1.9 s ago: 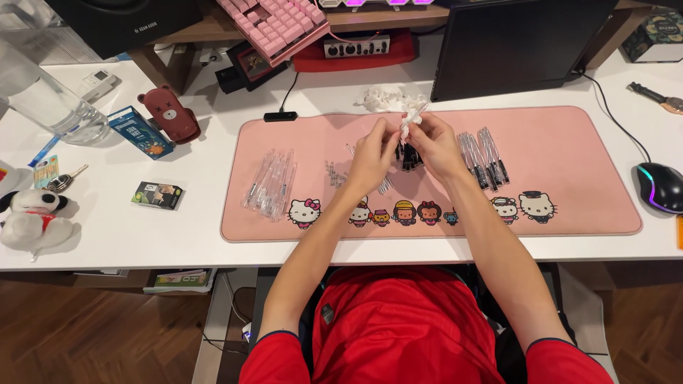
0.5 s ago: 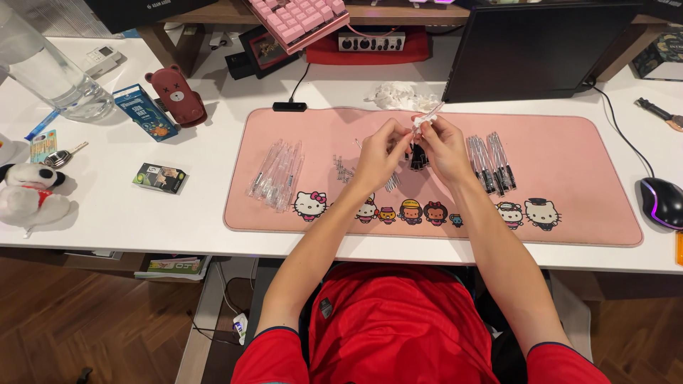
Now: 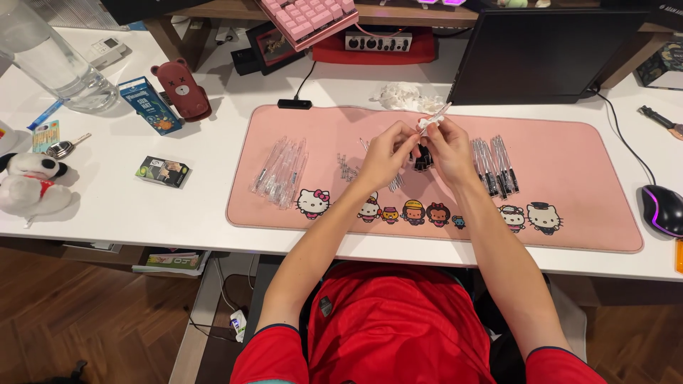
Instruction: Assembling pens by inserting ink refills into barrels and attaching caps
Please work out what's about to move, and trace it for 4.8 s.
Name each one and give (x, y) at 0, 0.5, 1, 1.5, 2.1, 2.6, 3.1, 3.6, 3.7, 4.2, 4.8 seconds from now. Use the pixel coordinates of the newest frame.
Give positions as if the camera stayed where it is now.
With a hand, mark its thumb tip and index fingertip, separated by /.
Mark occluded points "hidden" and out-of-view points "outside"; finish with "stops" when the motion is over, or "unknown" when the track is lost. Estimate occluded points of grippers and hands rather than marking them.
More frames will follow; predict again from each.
crumpled white tissue piece: (428, 124) (432, 119) (429, 122) (434, 119) (447, 114) (450, 115) (450, 118) (424, 125) (422, 125) (430, 122) (433, 119)
left hand: (417, 138)/(420, 139) (419, 142)/(414, 141) (414, 141)/(404, 141) (417, 143)/(415, 144) (414, 140)/(417, 147) (414, 141)/(417, 146) (414, 141)/(416, 145) (414, 135)/(421, 141) (415, 135)/(420, 141) (419, 148)/(416, 143) (416, 145)/(414, 146)
right hand: (425, 122)/(419, 118) (435, 118)/(428, 120) (428, 120)/(421, 123) (436, 117)/(429, 117) (452, 112)/(445, 110) (452, 111)/(446, 113) (451, 116)/(444, 129) (421, 122)/(415, 126) (420, 123)/(413, 124) (432, 121)/(424, 121) (433, 119)/(427, 118)

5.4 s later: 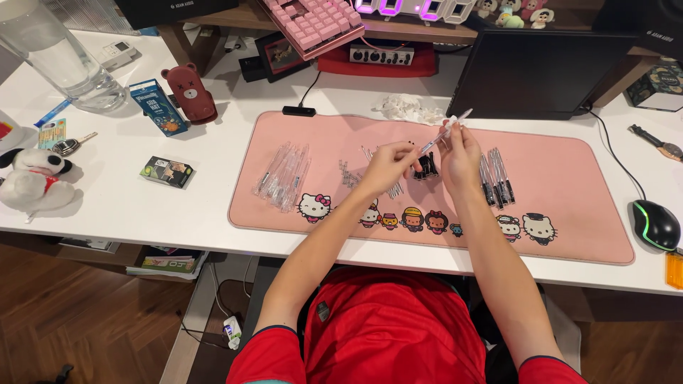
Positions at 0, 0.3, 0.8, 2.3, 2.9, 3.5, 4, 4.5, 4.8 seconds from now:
clear pen barrel: (444, 132) (441, 122) (406, 139) (403, 142) (426, 132) (429, 140) (429, 142) (431, 142) (433, 135)
crumpled white tissue piece: (450, 126) (433, 129) (407, 156) (412, 149) (440, 127) stops
left hand: (418, 151)/(425, 154) (421, 153)/(418, 146) (411, 132)/(412, 134) (396, 124)/(400, 130) (419, 140)/(427, 126) (421, 150)/(435, 136) (423, 152)/(436, 140) (423, 156)/(435, 143) (421, 148)/(430, 138)
right hand: (455, 122)/(448, 120) (430, 130)/(425, 130) (401, 158)/(397, 164) (410, 149)/(410, 148) (451, 126)/(441, 125) (444, 131)/(435, 124) (447, 129)/(443, 128) stops

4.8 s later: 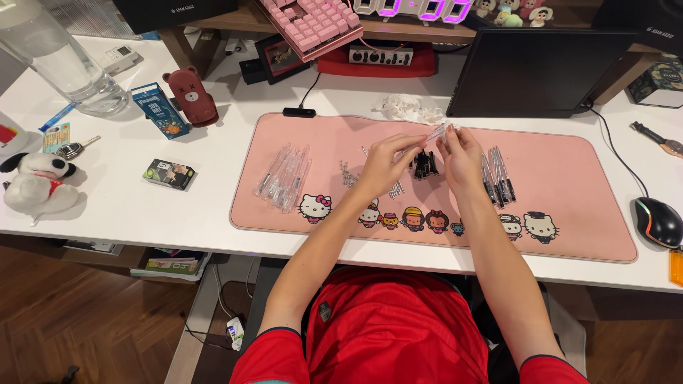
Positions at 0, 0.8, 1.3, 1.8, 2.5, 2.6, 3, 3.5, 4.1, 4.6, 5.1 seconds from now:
clear pen barrel: (432, 134) (416, 127) (408, 131) (411, 132) (408, 131) (407, 128) (417, 136) (412, 145) (411, 138) (367, 116) (350, 107)
crumpled white tissue piece: (443, 128) (443, 130) (438, 137) (440, 134) (441, 131) (442, 129) (434, 130) (431, 133) (428, 127) (412, 111) hidden
left hand: (420, 148)/(429, 138) (395, 122)/(404, 123) (398, 127)/(407, 124) (406, 131)/(416, 123) (394, 123)/(402, 131) (388, 120)/(398, 126) (409, 141)/(415, 148) (417, 152)/(412, 154) (406, 140)/(413, 146) (365, 109)/(374, 114) (344, 107)/(355, 109)
right hand: (450, 125)/(447, 126) (440, 128)/(437, 133) (440, 130)/(435, 134) (445, 128)/(440, 131) (446, 127)/(441, 133) (447, 127)/(442, 131) (437, 129)/(435, 124) (431, 133)/(429, 129) (432, 125)/(428, 123) (414, 109)/(415, 102) (417, 122)/(417, 119)

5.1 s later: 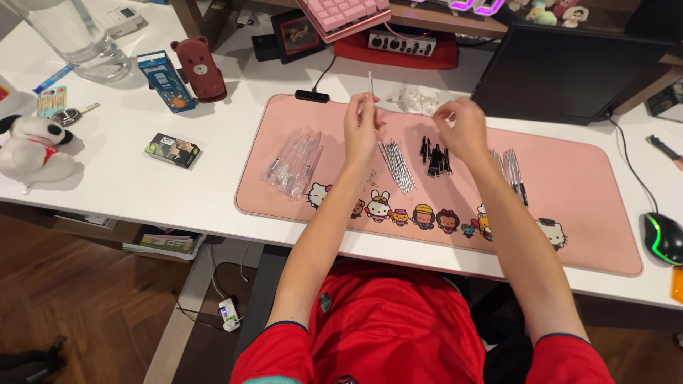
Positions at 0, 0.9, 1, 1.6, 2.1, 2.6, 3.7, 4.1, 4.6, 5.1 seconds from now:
clear pen barrel: (372, 98) (374, 95) (373, 94) (426, 122) (420, 117) (426, 116) (447, 130) (454, 131) (441, 134) (395, 125)
left hand: (367, 97)/(377, 100) (367, 96)/(376, 96) (368, 96)/(376, 95) (410, 122)/(421, 122) (402, 115)/(407, 111) (401, 111)/(399, 109) (429, 133)/(426, 132) (438, 148)/(437, 147) (436, 149)/(437, 144) (399, 132)/(393, 129)
right hand: (437, 119)/(437, 115) (379, 164)/(381, 162) (380, 163)/(381, 159) (436, 129)/(432, 122) (456, 122)/(458, 120) (464, 122)/(466, 119) (478, 119)/(470, 119) (470, 119)/(471, 109) (444, 128)/(448, 113) (429, 144)/(430, 145)

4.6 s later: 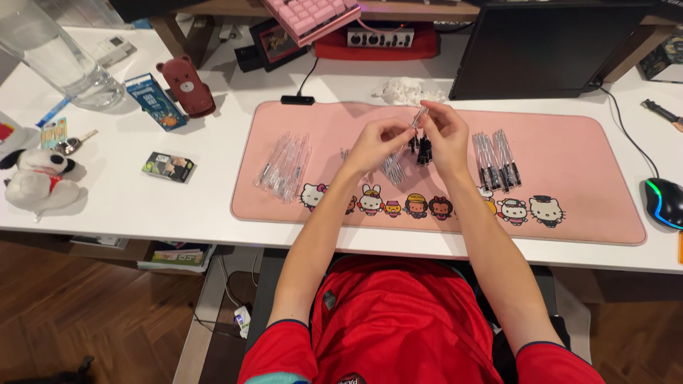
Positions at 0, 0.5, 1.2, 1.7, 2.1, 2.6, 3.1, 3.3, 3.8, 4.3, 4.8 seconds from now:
clear pen barrel: (416, 119) (375, 116) (341, 127) hidden hidden hidden hidden hidden (339, 145) stops
crumpled white tissue piece: hidden hidden hidden hidden hidden hidden hidden hidden (418, 112) (420, 127) (438, 119)
thin ink refill: hidden hidden hidden hidden (388, 130) (388, 98) (377, 88) (378, 87) (422, 106) (413, 136) (426, 130)
left hand: (415, 135)/(416, 130) (380, 122)/(375, 120) (337, 137)/(333, 133) (344, 130)/(334, 131) (349, 110)/(345, 113) (386, 122)/(388, 123) (380, 116)/(380, 118) (377, 114)/(381, 118) (412, 133)/(415, 134) (414, 145)/(418, 146) (414, 146)/(416, 145)
right hand: (422, 113)/(423, 98) (411, 132)/(412, 132) (399, 152)/(402, 155) (397, 152)/(397, 152) (390, 146)/(396, 145) (396, 97)/(395, 93) (435, 101)/(437, 99) (442, 89)/(445, 81) (422, 113)/(425, 103) (421, 118)/(418, 122) (444, 107)/(440, 116)

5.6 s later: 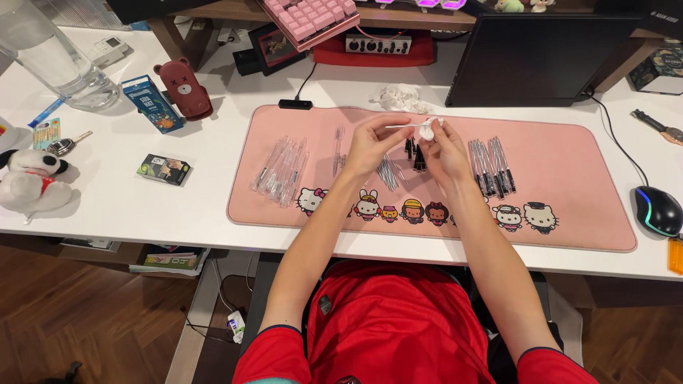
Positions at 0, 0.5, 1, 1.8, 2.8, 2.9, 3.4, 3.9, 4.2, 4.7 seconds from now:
crumpled white tissue piece: (428, 129) (424, 132) (422, 133) (420, 135) (357, 104) (380, 108) (425, 122) (431, 123) (442, 120) (423, 126)
thin ink refill: (407, 126) (397, 129) (394, 127) (390, 123) hidden hidden (417, 128) (422, 130) (427, 126) (416, 133)
left hand: (412, 127)/(411, 113) (415, 130)/(413, 120) (412, 129)/(412, 120) (408, 129)/(409, 120) (339, 116)/(343, 111) (372, 122)/(371, 114) (421, 137)/(420, 132) (417, 139)/(419, 134) stops
right hand: (434, 117)/(431, 123) (429, 121)/(427, 128) (428, 122)/(424, 130) (421, 126)/(421, 131) (357, 98)/(357, 98) (380, 104)/(380, 104) (423, 117)/(421, 117) (435, 114)/(431, 119) (450, 108)/(444, 112) (424, 117)/(421, 121)

